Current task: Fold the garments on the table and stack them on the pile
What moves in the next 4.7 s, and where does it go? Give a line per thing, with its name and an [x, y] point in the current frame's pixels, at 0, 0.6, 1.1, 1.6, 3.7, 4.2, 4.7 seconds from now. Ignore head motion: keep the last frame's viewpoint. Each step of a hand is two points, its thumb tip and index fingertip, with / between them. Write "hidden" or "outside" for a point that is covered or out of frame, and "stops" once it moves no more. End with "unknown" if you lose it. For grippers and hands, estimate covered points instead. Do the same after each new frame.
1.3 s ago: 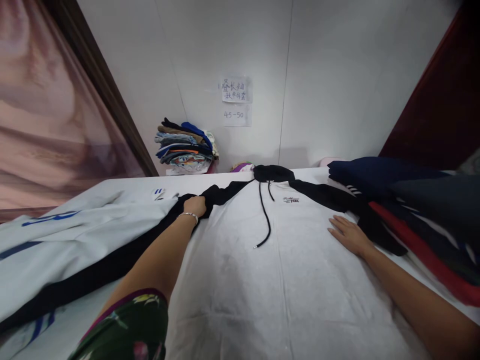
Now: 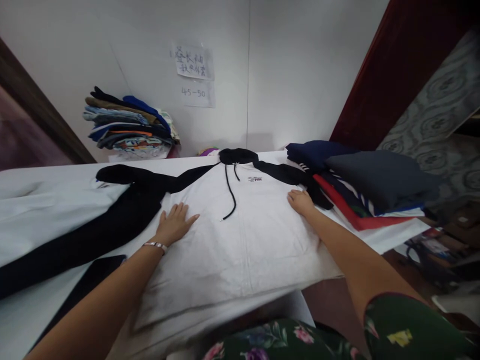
left hand: [197, 215]/[188, 206] [166, 240]/[159, 229] [166, 246]/[162, 233] [172, 228]/[167, 221] [203, 133]/[203, 130] [243, 170]/[249, 164] [280, 225]/[277, 224]
right hand: [289, 197]/[287, 196] [326, 240]/[317, 231] [320, 209]/[320, 197] [323, 180]/[322, 177] [259, 248]/[251, 240] [271, 217]/[267, 211] [270, 201]/[270, 194]

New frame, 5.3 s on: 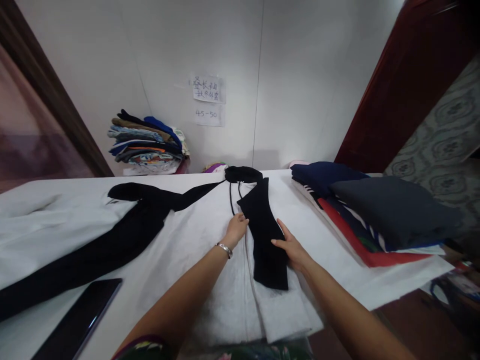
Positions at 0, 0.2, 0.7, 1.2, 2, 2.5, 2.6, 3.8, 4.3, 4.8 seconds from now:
white hoodie with black sleeves and hood: [240, 250] [241, 250] [242, 250] [241, 247] [241, 245] [241, 252] [240, 252] [236, 258] [234, 256] [228, 253]
left hand: [249, 220]/[246, 214] [254, 217]/[252, 217] [253, 229]/[247, 219] [249, 232]/[245, 217] [249, 236]/[252, 231] [250, 236]/[250, 231] [249, 233]/[248, 229] [229, 208]/[228, 206] [161, 200]/[157, 203] unknown
right hand: [272, 240]/[277, 219] [277, 242]/[277, 219] [277, 225]/[281, 213] [265, 192]/[269, 184] [254, 201]/[255, 197] [266, 253]/[261, 243] [268, 259]/[262, 249] [252, 260]/[251, 244] stops

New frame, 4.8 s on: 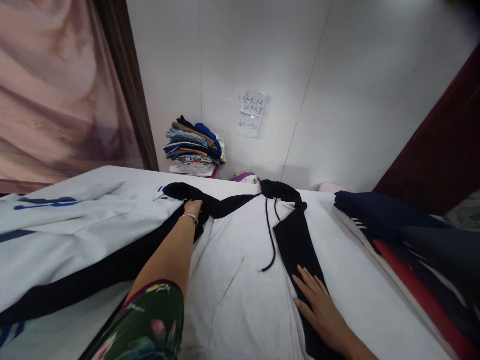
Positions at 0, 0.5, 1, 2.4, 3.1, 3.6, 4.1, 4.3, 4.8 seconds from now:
white hoodie with black sleeves and hood: [269, 282] [270, 280] [271, 290] [283, 294] [304, 289] [294, 279] [291, 278] [293, 281] [288, 280]
right hand: [296, 300]/[292, 276] [297, 300]/[292, 276] [312, 270]/[306, 264] [343, 168]/[340, 165] [358, 176]/[358, 173] [292, 337]/[269, 333] [287, 283]/[275, 280] [285, 256]/[275, 245] [266, 237]/[268, 226]

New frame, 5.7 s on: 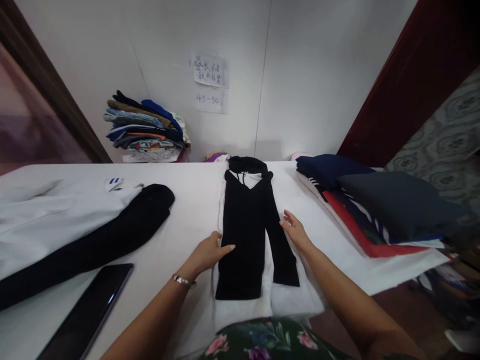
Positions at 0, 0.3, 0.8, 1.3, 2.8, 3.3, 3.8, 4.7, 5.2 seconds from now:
white hoodie with black sleeves and hood: [253, 235] [254, 235] [256, 240] [240, 242] [206, 257] [205, 252] [209, 245] [203, 248] [199, 250]
left hand: [234, 245]/[224, 239] [234, 251]/[222, 239] [242, 267]/[242, 259] [207, 276]/[212, 263] unknown
right hand: [280, 222]/[283, 210] [287, 231]/[291, 217] [286, 249]/[280, 246] [261, 265]/[255, 259] [305, 258]/[302, 250] [303, 203]/[302, 204] [330, 225]/[332, 220] [339, 230]/[342, 220] [309, 266]/[301, 251]

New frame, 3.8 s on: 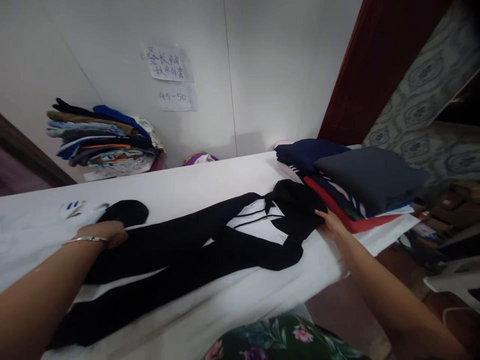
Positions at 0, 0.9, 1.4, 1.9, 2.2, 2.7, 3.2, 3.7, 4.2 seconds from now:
white hoodie with black sleeves and hood: [191, 255] [184, 260] [179, 264] [177, 265] stops
left hand: [129, 227]/[128, 229] [221, 232]/[221, 220] [225, 240]/[226, 231] [244, 264]/[246, 242] [243, 260]/[244, 244] [242, 252]/[245, 251] [237, 244]/[240, 240] [255, 266]/[253, 265] [254, 275]/[249, 277]
right hand: [313, 210]/[314, 205] [320, 214]/[322, 204] [295, 255]/[286, 243] [297, 238]/[288, 231] [293, 234]/[286, 229] [293, 236]/[287, 230] [292, 241]/[285, 229] [292, 236]/[288, 234] [294, 245]/[288, 239]

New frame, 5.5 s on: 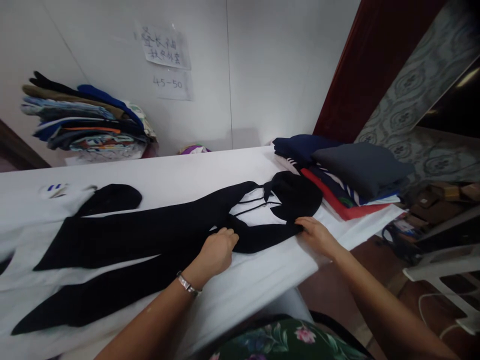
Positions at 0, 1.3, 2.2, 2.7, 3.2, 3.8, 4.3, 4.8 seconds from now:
white hoodie with black sleeves and hood: [176, 250] [180, 249] [180, 248] [180, 247] [183, 248] [186, 246] [186, 242] [177, 248]
left hand: [223, 248]/[233, 251] [226, 218]/[225, 208] [206, 206]/[203, 198] [206, 207]/[202, 215] [198, 207]/[200, 200] [211, 208]/[209, 205] [218, 203]/[220, 208] [235, 223]/[236, 225]
right hand: [304, 232]/[292, 222] [255, 189]/[248, 178] [256, 199]/[255, 200] [252, 191]/[249, 191] [255, 189]/[261, 193] [247, 203]/[245, 193] [250, 227]/[247, 218] [276, 225]/[273, 226]

